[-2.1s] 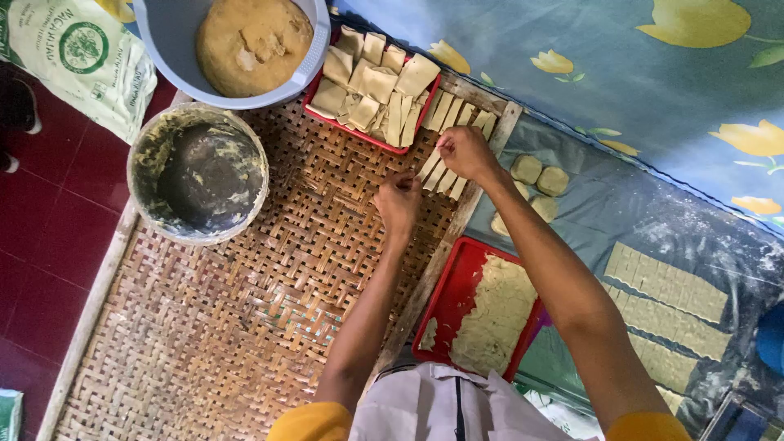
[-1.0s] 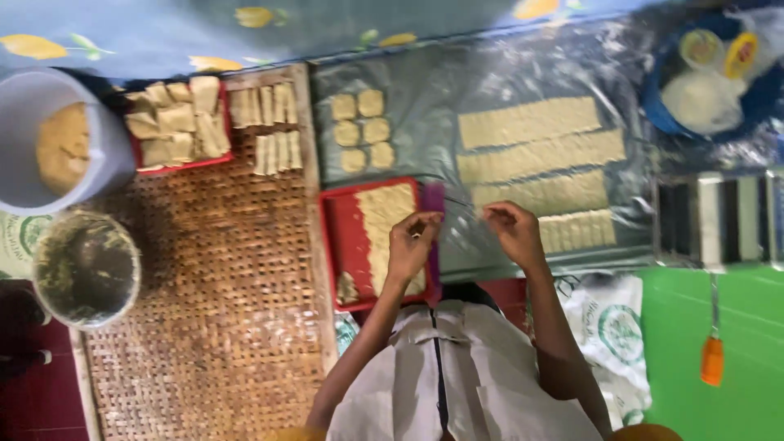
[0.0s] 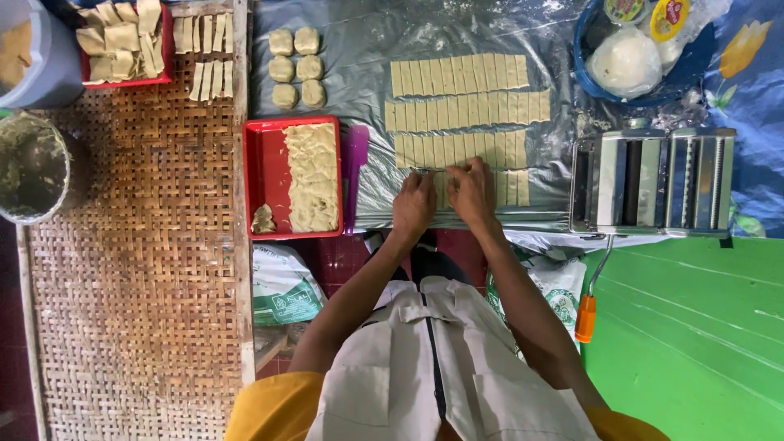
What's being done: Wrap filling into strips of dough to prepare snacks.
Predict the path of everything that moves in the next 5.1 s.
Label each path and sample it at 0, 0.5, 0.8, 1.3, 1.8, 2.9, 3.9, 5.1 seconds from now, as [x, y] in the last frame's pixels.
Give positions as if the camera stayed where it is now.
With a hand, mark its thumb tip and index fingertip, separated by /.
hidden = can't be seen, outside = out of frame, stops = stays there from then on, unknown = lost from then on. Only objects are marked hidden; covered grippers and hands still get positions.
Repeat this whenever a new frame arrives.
pale dough strip: hidden hidden hidden hidden [431, 193] [438, 199] [412, 194] [168, 136]
pale dough strip: hidden hidden hidden [424, 190] [402, 188] [397, 201] hidden hidden
left hand: [432, 190]/[433, 174] [433, 187]/[434, 176] [434, 182]/[431, 178] [425, 178]/[424, 174] [403, 189]/[403, 177] [405, 203]/[403, 192] [400, 204]/[410, 207] [168, 138]/[181, 151]
right hand: [452, 178]/[447, 168] [447, 177]/[450, 175] [448, 183]/[447, 173] [446, 185]/[443, 177] [438, 188]/[435, 186] [441, 185]/[443, 181] [421, 190]/[414, 193] [206, 137]/[206, 128]

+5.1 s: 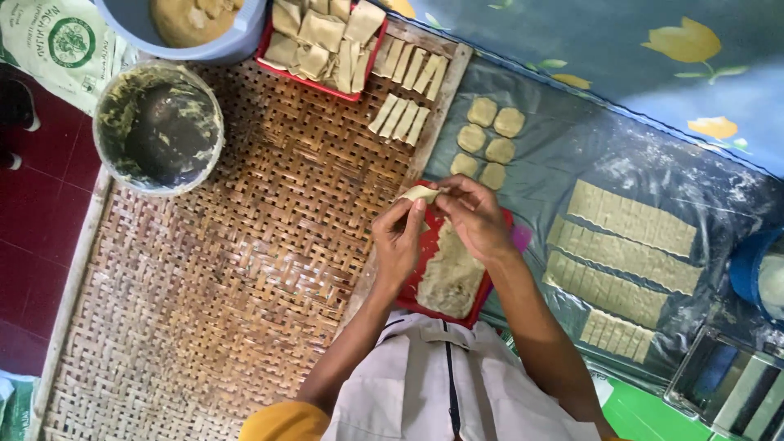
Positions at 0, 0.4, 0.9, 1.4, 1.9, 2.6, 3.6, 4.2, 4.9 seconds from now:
pale dough strip: [419, 194] [400, 182] [389, 159] [376, 107] [375, 108] [379, 110] [361, 109] stops
pale dough strip: hidden [399, 212] [380, 190] hidden hidden hidden [371, 143] [384, 156] [390, 176]
left hand: [422, 199]/[429, 217] [387, 193]/[396, 221] [382, 166]/[388, 169] [369, 126]/[373, 134] [372, 126]/[374, 133] [366, 133]/[370, 137] [347, 149]/[349, 134] [387, 158]/[382, 141] [386, 169]/[385, 151]
right hand: [440, 199]/[435, 183] [405, 186]/[404, 176] [400, 147]/[396, 145] [393, 95]/[388, 88] [391, 93]/[386, 87] [395, 89]/[394, 84] [382, 156]/[382, 141] [416, 138]/[412, 139] [398, 171]/[394, 171]

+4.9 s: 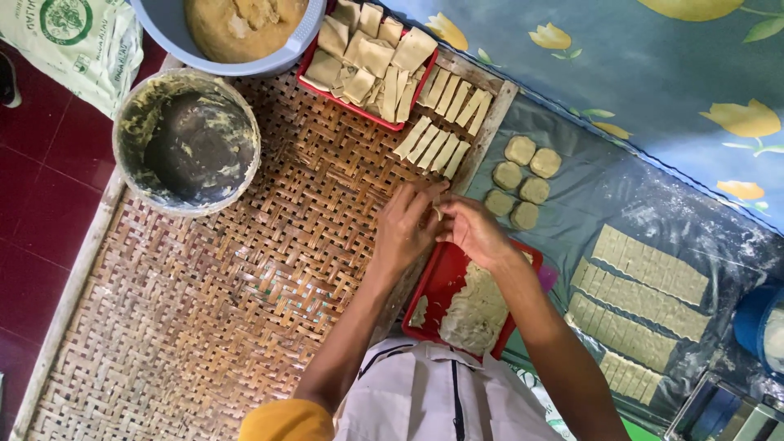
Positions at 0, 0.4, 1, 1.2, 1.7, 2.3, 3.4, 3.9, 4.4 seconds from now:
pale dough strip: [437, 211] [432, 206] [438, 197] [440, 199] [449, 200] [428, 185] [410, 133] stops
left hand: [438, 205]/[443, 189] [424, 202]/[433, 178] [430, 198]/[423, 178] [434, 202]/[430, 182] [434, 208]/[435, 198] [417, 198]/[417, 191] [394, 150]/[396, 145] [393, 144]/[393, 141] [387, 148]/[382, 143]
right hand: [443, 204]/[436, 203] [433, 214]/[446, 197] [462, 195]/[463, 194] [463, 195]/[461, 188] [467, 210]/[462, 187] [451, 179]/[447, 177] [428, 120]/[422, 112] [430, 111]/[424, 103] [428, 111]/[425, 105]

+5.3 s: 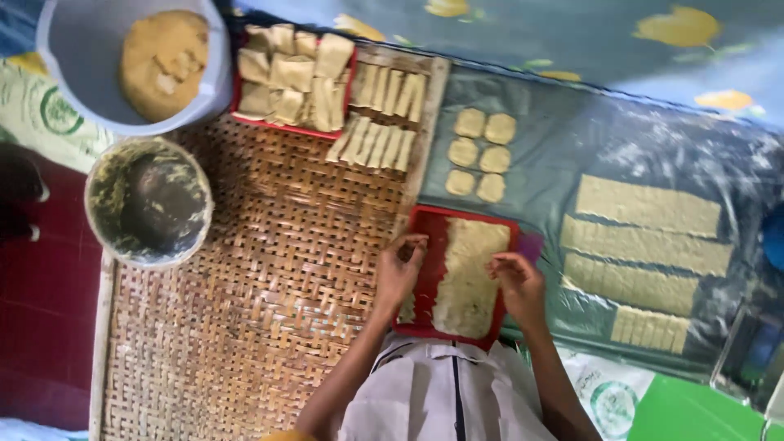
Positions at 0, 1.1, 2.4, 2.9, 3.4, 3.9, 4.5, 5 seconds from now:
pale dough strip: hidden hidden hidden [727, 373] [750, 392] outside [590, 436] [443, 360]
pale dough strip: hidden hidden hidden hidden [643, 324] [629, 416] [529, 427] hidden
left hand: [421, 246]/[427, 240] [637, 316]/[637, 299] [644, 317]/[645, 309] [650, 322]/[650, 316] [648, 327]/[648, 312] [611, 356]/[633, 359] [553, 395]/[552, 384] [440, 356]/[433, 338]
right hand: [495, 265]/[494, 258] [647, 314]/[650, 304] [655, 315]/[658, 317] [693, 351]/[693, 345] [730, 383]/[724, 376] [735, 432]/[727, 431] outside/[604, 438] [468, 344]/[456, 326]

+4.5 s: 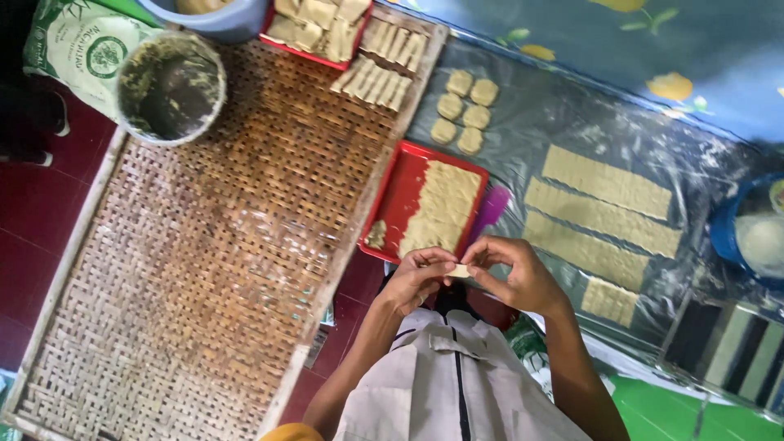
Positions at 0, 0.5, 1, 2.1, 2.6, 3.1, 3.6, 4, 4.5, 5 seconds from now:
pale dough strip: [458, 271] [353, 209] [340, 176] [348, 121] [354, 122] [332, 107] stops
pale dough strip: [423, 295] hidden hidden hidden hidden [318, 168] [328, 153] [323, 162] [355, 167] [359, 148]
left hand: [448, 266]/[451, 261] [358, 217]/[357, 205] [345, 185]/[349, 179] [342, 145]/[347, 140] [335, 152]/[344, 148] [306, 134]/[335, 133] [280, 123]/[322, 98] [295, 129]/[332, 110] [352, 163]/[368, 166] [343, 151]/[348, 144]
right hand: [470, 272]/[466, 266] [386, 216]/[379, 201] [373, 176]/[368, 173] [378, 122]/[373, 117] [378, 116]/[371, 108] [369, 90]/[363, 84] [347, 164]/[352, 163] [336, 172]/[336, 167] [352, 162]/[349, 159] [368, 150]/[371, 148]

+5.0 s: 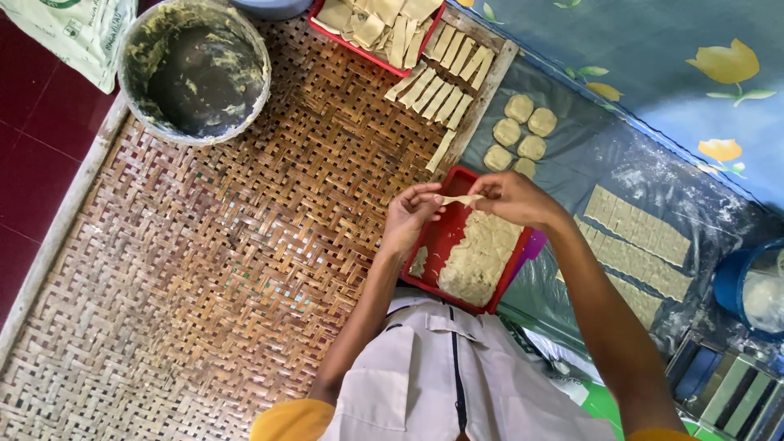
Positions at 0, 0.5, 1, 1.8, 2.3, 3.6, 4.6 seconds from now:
pale dough strip: [461, 198] [445, 168] [435, 151] [431, 152] stops
left hand: [442, 199]/[439, 186] [432, 181]/[427, 175] [425, 169]/[420, 163] [422, 173]/[418, 172] [415, 175]/[412, 173] [416, 176]/[412, 174] [412, 171]/[408, 169]
right hand: [476, 206]/[474, 201] [464, 163]/[454, 159] [448, 145]/[444, 132] [444, 140]/[443, 136] [444, 141]/[440, 135] [441, 138]/[438, 132] [497, 184]/[497, 178]

